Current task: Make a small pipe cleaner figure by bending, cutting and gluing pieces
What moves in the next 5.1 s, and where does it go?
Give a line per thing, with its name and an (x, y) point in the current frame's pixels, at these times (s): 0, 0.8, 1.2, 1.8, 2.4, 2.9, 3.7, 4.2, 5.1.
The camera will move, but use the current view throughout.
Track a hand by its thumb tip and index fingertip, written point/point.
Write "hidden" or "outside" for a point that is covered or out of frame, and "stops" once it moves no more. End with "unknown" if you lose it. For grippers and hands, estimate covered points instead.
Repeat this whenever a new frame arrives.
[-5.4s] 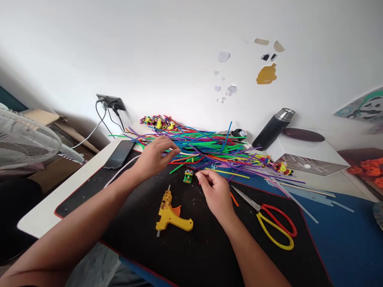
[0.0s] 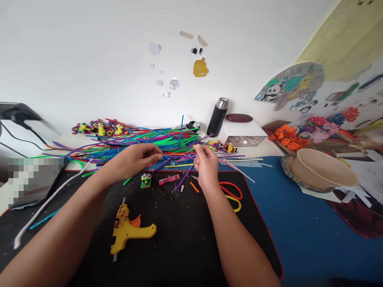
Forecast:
tiny white pipe cleaner piece: (183, 188) (183, 188) (183, 188) (183, 188) (174, 183) (174, 173) (178, 164) (178, 166) (173, 173)
left hand: (165, 155)/(162, 158) (126, 126)/(126, 131) (131, 128)/(129, 135) (142, 135)/(140, 140) (158, 151)/(156, 155) (174, 168)/(166, 179) (178, 164)/(173, 171) (179, 168)/(172, 175) (150, 181)/(152, 165)
right hand: (197, 143)/(195, 148) (189, 159)/(189, 164) (184, 181)/(184, 184) (186, 187)/(185, 187) (178, 183)/(179, 185) (176, 172)/(176, 176) (179, 164)/(180, 168) (178, 165)/(179, 169) (173, 170)/(176, 175)

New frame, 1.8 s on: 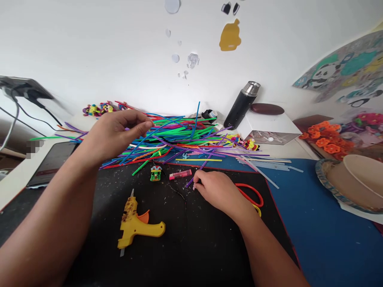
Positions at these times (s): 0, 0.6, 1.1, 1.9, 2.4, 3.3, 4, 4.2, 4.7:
small green pipe cleaner figure: (156, 173) (156, 173) (156, 173) hidden hidden (156, 173) (158, 171) (164, 160) (178, 166)
tiny white pipe cleaner piece: (194, 186) (186, 181) (188, 171) (194, 162) (193, 164) (186, 171) stops
left hand: (152, 124)/(150, 129) (171, 145)/(167, 148) (189, 167)/(179, 177) (194, 162)/(186, 169) (195, 168)/(185, 174) (159, 176)/(163, 157) (155, 175)/(160, 165) (163, 168)/(166, 154) (177, 172)/(180, 156)
right hand: (198, 184)/(197, 185) (190, 181)/(191, 183) (190, 171)/(189, 175) (195, 163)/(195, 166) (193, 164)/(193, 167) (187, 168)/(189, 173) stops

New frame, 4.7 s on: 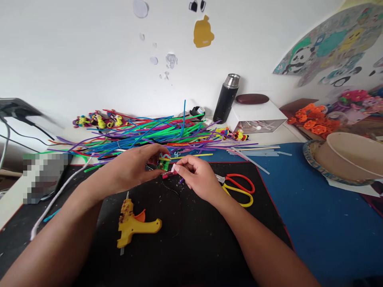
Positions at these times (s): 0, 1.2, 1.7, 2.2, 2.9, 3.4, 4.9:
small green pipe cleaner figure: (164, 163) (169, 166) (169, 165) (170, 165) (170, 165) (169, 165) (153, 177)
tiny white pipe cleaner piece: (174, 168) (175, 167) (175, 167) (176, 166) (176, 166) (176, 166) (180, 163)
left hand: (165, 169)/(169, 154) (168, 173)/(173, 159) (169, 171)/(173, 159) (172, 169)/(173, 158) (172, 171)/(173, 159) (172, 171)/(174, 158) (150, 182)/(157, 171)
right hand: (174, 165)/(176, 170) (174, 166)/(177, 168) (175, 166)/(177, 168) (175, 165)/(177, 168) (175, 165)/(178, 168) (174, 165)/(178, 167) (180, 159)/(182, 166)

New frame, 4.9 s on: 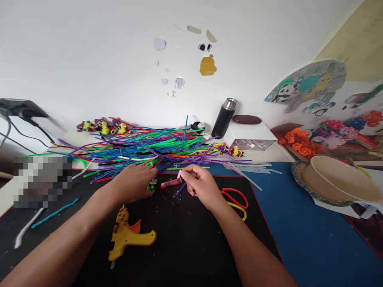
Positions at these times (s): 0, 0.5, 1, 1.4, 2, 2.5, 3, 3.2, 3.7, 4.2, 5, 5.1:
small green pipe cleaner figure: (152, 186) (154, 190) (155, 193) stops
tiny white pipe cleaner piece: (180, 174) (188, 167) (186, 168) (183, 171) (179, 175) (180, 173) (175, 177) hidden hidden hidden hidden hidden
long cream pipe cleaner: (141, 159) (141, 159) (141, 159) (143, 158) (146, 156) (140, 155) hidden (195, 164) (205, 169) (207, 180) (187, 224) (197, 228)
left hand: (148, 191)/(155, 180) (149, 196)/(155, 184) (148, 199)/(157, 184) (142, 156)/(139, 157) (148, 154)/(145, 157) (144, 141)/(143, 143) (134, 141)/(142, 142) (175, 181)/(190, 182) (179, 187)/(193, 189) (182, 207)/(192, 218) (177, 241)/(206, 248) (175, 228)/(204, 233)
right hand: (180, 171)/(181, 177) (189, 165)/(190, 169) (187, 166)/(188, 171) (184, 168)/(184, 174) (180, 172)/(181, 177) (180, 170)/(181, 176) (176, 173)/(178, 178) (183, 168)/(185, 172) (195, 161)/(195, 164) (195, 162)/(192, 164) (189, 165)/(189, 167) (188, 166)/(188, 168)

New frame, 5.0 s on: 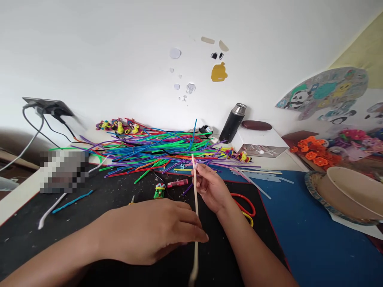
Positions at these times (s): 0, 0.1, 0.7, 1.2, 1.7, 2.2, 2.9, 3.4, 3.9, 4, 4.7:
long cream pipe cleaner: (196, 215) (205, 220) (213, 209) (183, 208) (159, 218) (158, 218) (158, 218) (160, 219) (160, 219) (157, 218) (162, 220)
left hand: (183, 238)/(211, 248) (181, 226)/(209, 233) (190, 168)/(185, 179) (187, 164)/(182, 177) (191, 177)/(182, 186) (191, 178)/(183, 187) (192, 179)/(184, 189) (192, 179)/(186, 187) (193, 179)/(186, 185) (192, 176)/(186, 183) (189, 175)/(185, 184)
right hand: (197, 166)/(196, 168) (196, 167)/(195, 169) (189, 171)/(188, 176) (190, 170)/(189, 175) (189, 171)/(189, 175) (187, 171)/(188, 176) (188, 171)/(188, 176) (189, 170)/(190, 176) (190, 169)/(190, 175) (191, 168)/(192, 174) (192, 167)/(192, 173)

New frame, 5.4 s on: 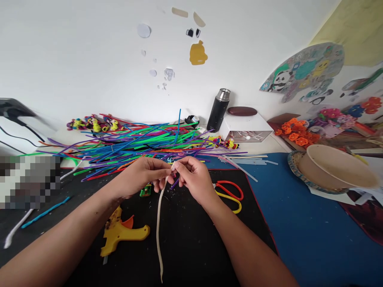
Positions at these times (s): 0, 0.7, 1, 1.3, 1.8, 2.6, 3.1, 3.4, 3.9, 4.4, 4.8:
long cream pipe cleaner: (158, 223) (164, 223) (163, 223) (163, 223) (164, 223) (163, 222) (160, 222) (162, 222) (166, 219) stops

